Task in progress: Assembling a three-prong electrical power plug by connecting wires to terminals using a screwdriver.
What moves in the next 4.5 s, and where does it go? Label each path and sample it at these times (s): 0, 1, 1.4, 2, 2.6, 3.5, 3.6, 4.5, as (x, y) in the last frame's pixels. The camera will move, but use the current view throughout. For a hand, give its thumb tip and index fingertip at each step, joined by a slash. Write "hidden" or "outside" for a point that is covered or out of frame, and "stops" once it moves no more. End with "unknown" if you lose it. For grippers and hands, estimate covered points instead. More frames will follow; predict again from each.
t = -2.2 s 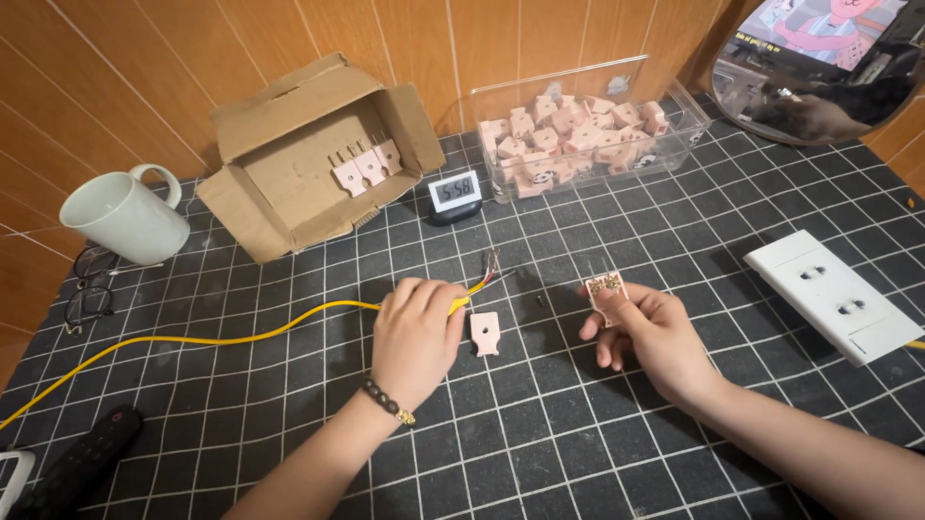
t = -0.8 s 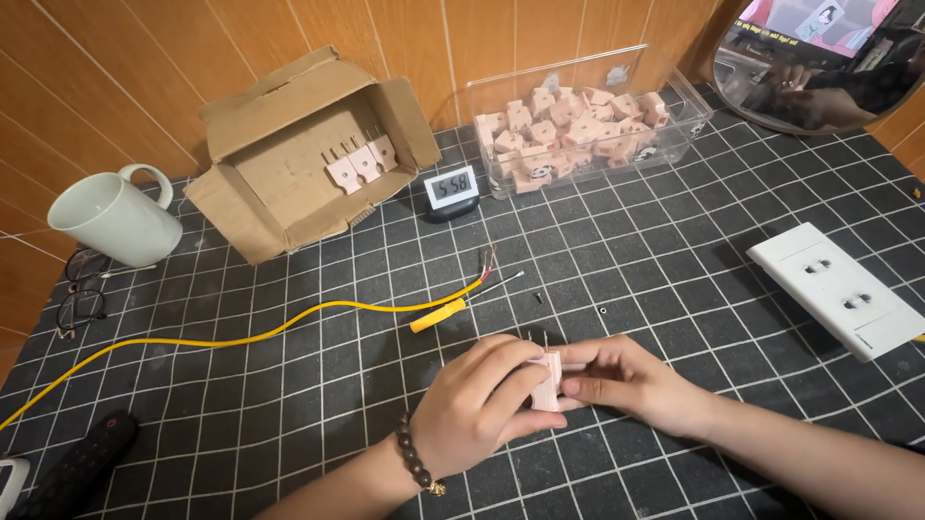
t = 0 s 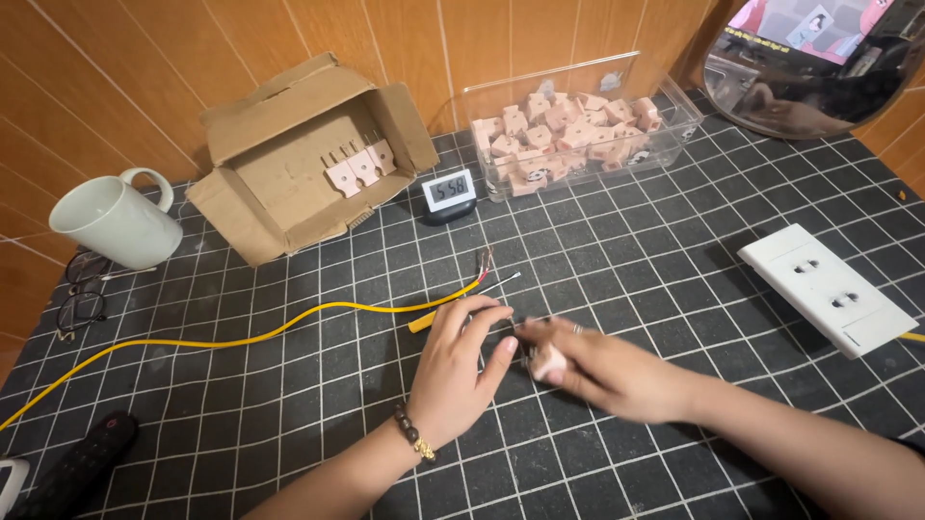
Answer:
pink plug body with metal prongs: (548, 361) (549, 335) (547, 364) (517, 339) (547, 376) (583, 308) (589, 299) (591, 289)
yellow and blue screwdriver: (429, 319) (429, 319) (429, 319) (429, 319) (429, 319) (429, 319) (451, 307) (479, 317)
left hand: (510, 340)/(510, 313) (529, 358)/(529, 351) (545, 374)/(529, 350) (515, 348)/(492, 290) (543, 388)/(532, 315) (445, 317)/(458, 266) (434, 324)/(445, 276) (499, 341)/(495, 330)
right hand: (547, 381)/(524, 361) (552, 374)/(533, 330) (546, 404)/(530, 370) (579, 371)/(564, 350) (556, 374)/(543, 374) (580, 326)/(586, 320) (585, 309)/(586, 306) (592, 305)/(594, 297)

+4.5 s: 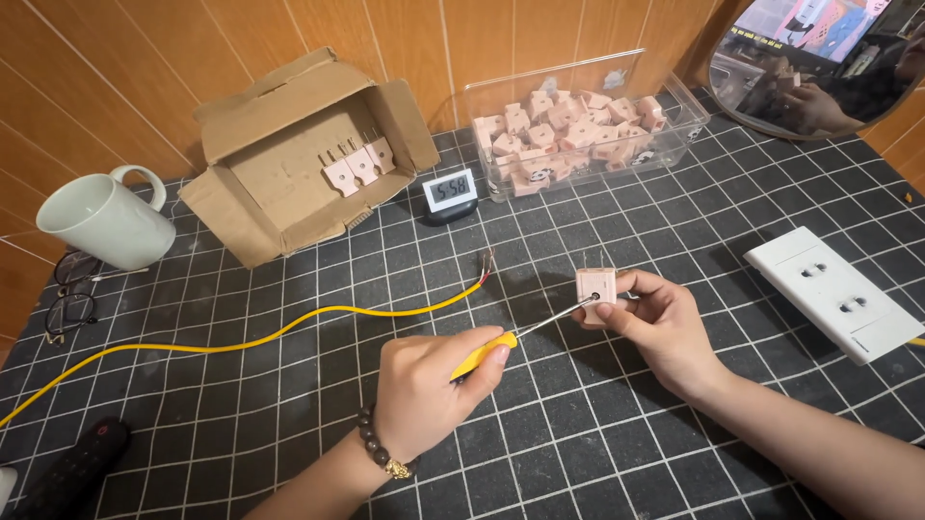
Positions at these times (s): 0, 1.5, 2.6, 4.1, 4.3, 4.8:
yellow and blue screwdriver: (502, 344) (521, 379) (508, 362) (523, 366) (515, 370) (526, 374)
left hand: (504, 348)/(500, 336) (523, 367)/(512, 327) (515, 364)/(508, 340) (517, 363)/(518, 340) (525, 376)/(512, 331) (533, 375)/(527, 349)
right hand: (598, 309)/(599, 301) (584, 320)/(606, 316) (596, 305)/(590, 282) (585, 322)/(614, 317) stops

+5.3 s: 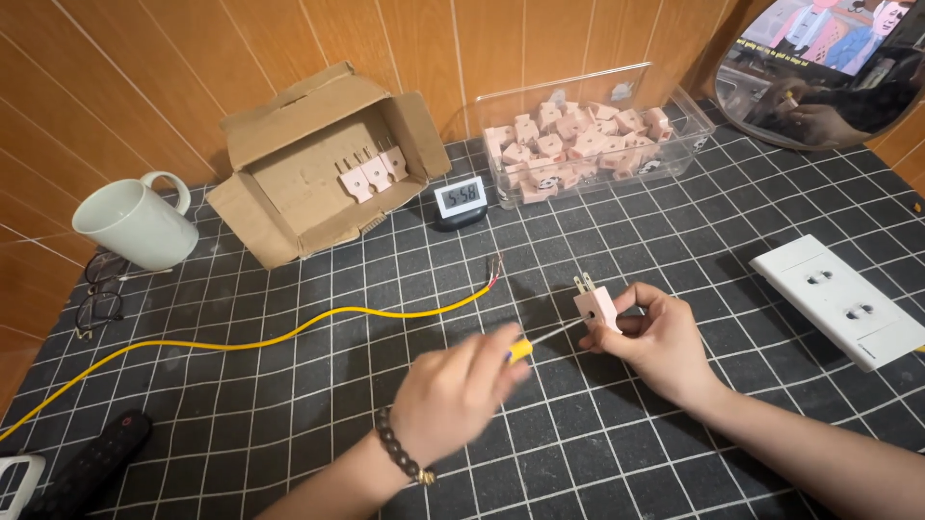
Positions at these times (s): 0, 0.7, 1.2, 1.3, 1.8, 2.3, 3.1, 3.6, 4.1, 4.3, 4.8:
pink plug body with metal prongs: (598, 308) (595, 307) (596, 309) (597, 308) (601, 301) (609, 306) (609, 313) (609, 301) (598, 320) (592, 327) (601, 305)
yellow and blue screwdriver: (520, 350) (530, 354) (530, 351) (527, 353) (526, 343) (512, 348) (513, 358) (519, 360) (522, 373) (533, 365) (519, 362)
left hand: (526, 369)/(516, 330) (555, 399)/(546, 353) (532, 365)/(527, 347) (532, 356)/(535, 358) (525, 365)/(533, 350) (515, 359)/(530, 338) (527, 368)/(537, 347) (534, 367)/(547, 343) (531, 378)/(546, 365) (529, 380)/(533, 363) (533, 362)/(545, 352)
right hand: (589, 328)/(610, 323) (586, 324)/(605, 322) (587, 324)/(605, 323) (586, 325)/(604, 322) (592, 321)/(615, 313) (597, 329)/(618, 318) (599, 337)/(611, 323) (603, 325)/(617, 307) (595, 343)/(610, 335) (590, 346)/(605, 344) (597, 325)/(608, 312)

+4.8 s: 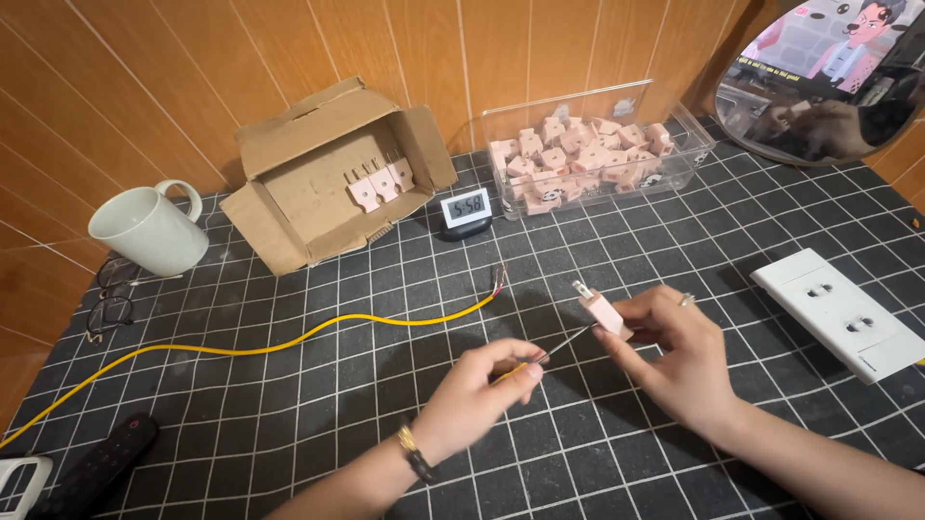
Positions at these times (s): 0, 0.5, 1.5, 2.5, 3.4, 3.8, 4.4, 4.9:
pink plug body with metal prongs: (604, 313) (597, 326) (588, 334) (589, 333) (626, 299) (618, 313) (604, 308) (571, 354)
left hand: (537, 368)/(550, 359) (533, 376)/(552, 390) (503, 389)/(531, 361) (531, 381)/(530, 364) (521, 363)/(522, 352) (519, 361)/(520, 342) (520, 361)/(525, 341) (546, 375)/(535, 320)
right hand: (601, 333)/(612, 320) (593, 349)/(601, 334) (588, 352)/(606, 344) (588, 348)/(606, 344) (619, 312)/(630, 301) (609, 326)/(617, 316) (601, 323)/(603, 306) (575, 371)/(560, 351)

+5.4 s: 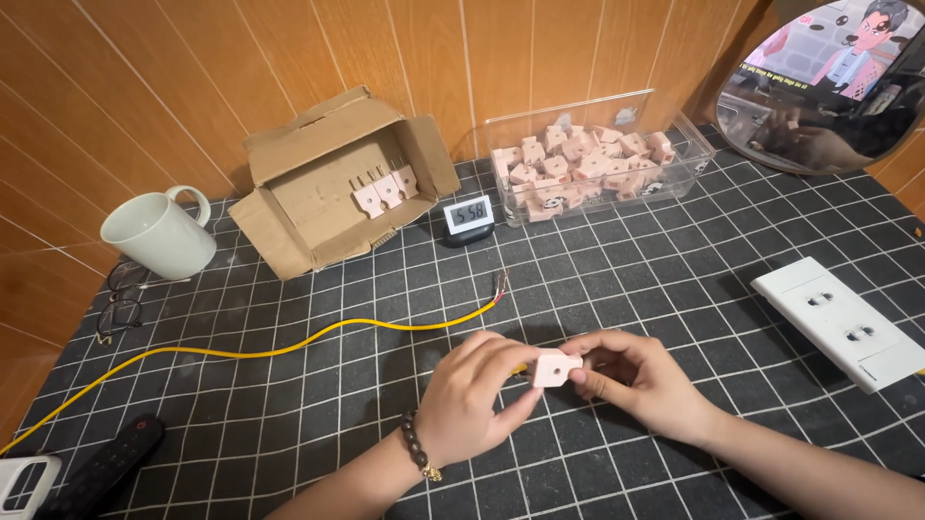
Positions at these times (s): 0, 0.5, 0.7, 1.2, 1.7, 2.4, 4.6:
pink plug body with metal prongs: (555, 368) (506, 318) (401, 199) hidden hidden (348, 210) (348, 210)
left hand: (543, 387)/(541, 353) (491, 324)/(495, 303) (394, 209)/(397, 181) (333, 204)/(338, 209) (342, 209)/(333, 192) (485, 145)/(511, 154) (585, 489)/(594, 465)
right hand: (575, 381)/(561, 357) (570, 383)/(561, 358) (569, 388)/(562, 374) (568, 391)/(560, 390) (566, 392)/(559, 390) (570, 394)/(562, 390) (603, 318)/(566, 322)

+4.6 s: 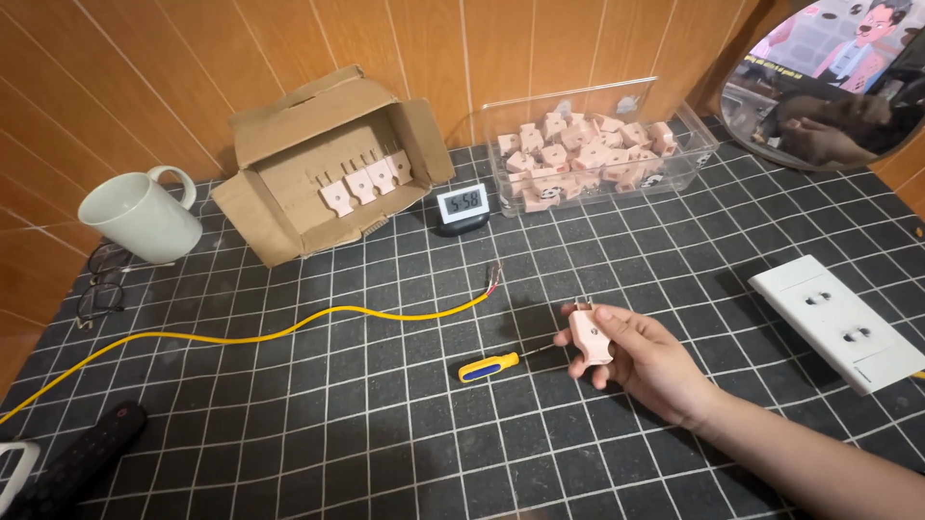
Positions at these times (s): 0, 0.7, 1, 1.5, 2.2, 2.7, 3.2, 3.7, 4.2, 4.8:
yellow and blue screwdriver: (504, 361) (497, 333) (482, 316) (510, 339) (502, 336) (508, 339) (504, 342) (516, 344) (502, 337) (501, 337)
pink plug with metal prongs: (590, 335) (594, 312) (595, 313) (597, 310) (604, 322) (601, 310) (593, 312) (598, 314) (603, 309) (600, 318)
left hand: (571, 492)/(582, 468) (482, 339)/(506, 320) (488, 336)/(492, 296) (496, 346)/(509, 331) (486, 341)/(501, 327) (500, 344)/(506, 329) (485, 344)/(511, 338) (505, 356)/(519, 339) (499, 354)/(518, 325) (483, 340)/(504, 332)
right hand: (596, 313)/(559, 316) (617, 304)/(582, 282) (618, 304)/(582, 282) (619, 302)/(582, 284) (590, 323)/(592, 326) (617, 299)/(581, 288) (615, 308)/(579, 289) (604, 318)/(577, 299) (605, 315)/(584, 289) (602, 321)/(572, 301)

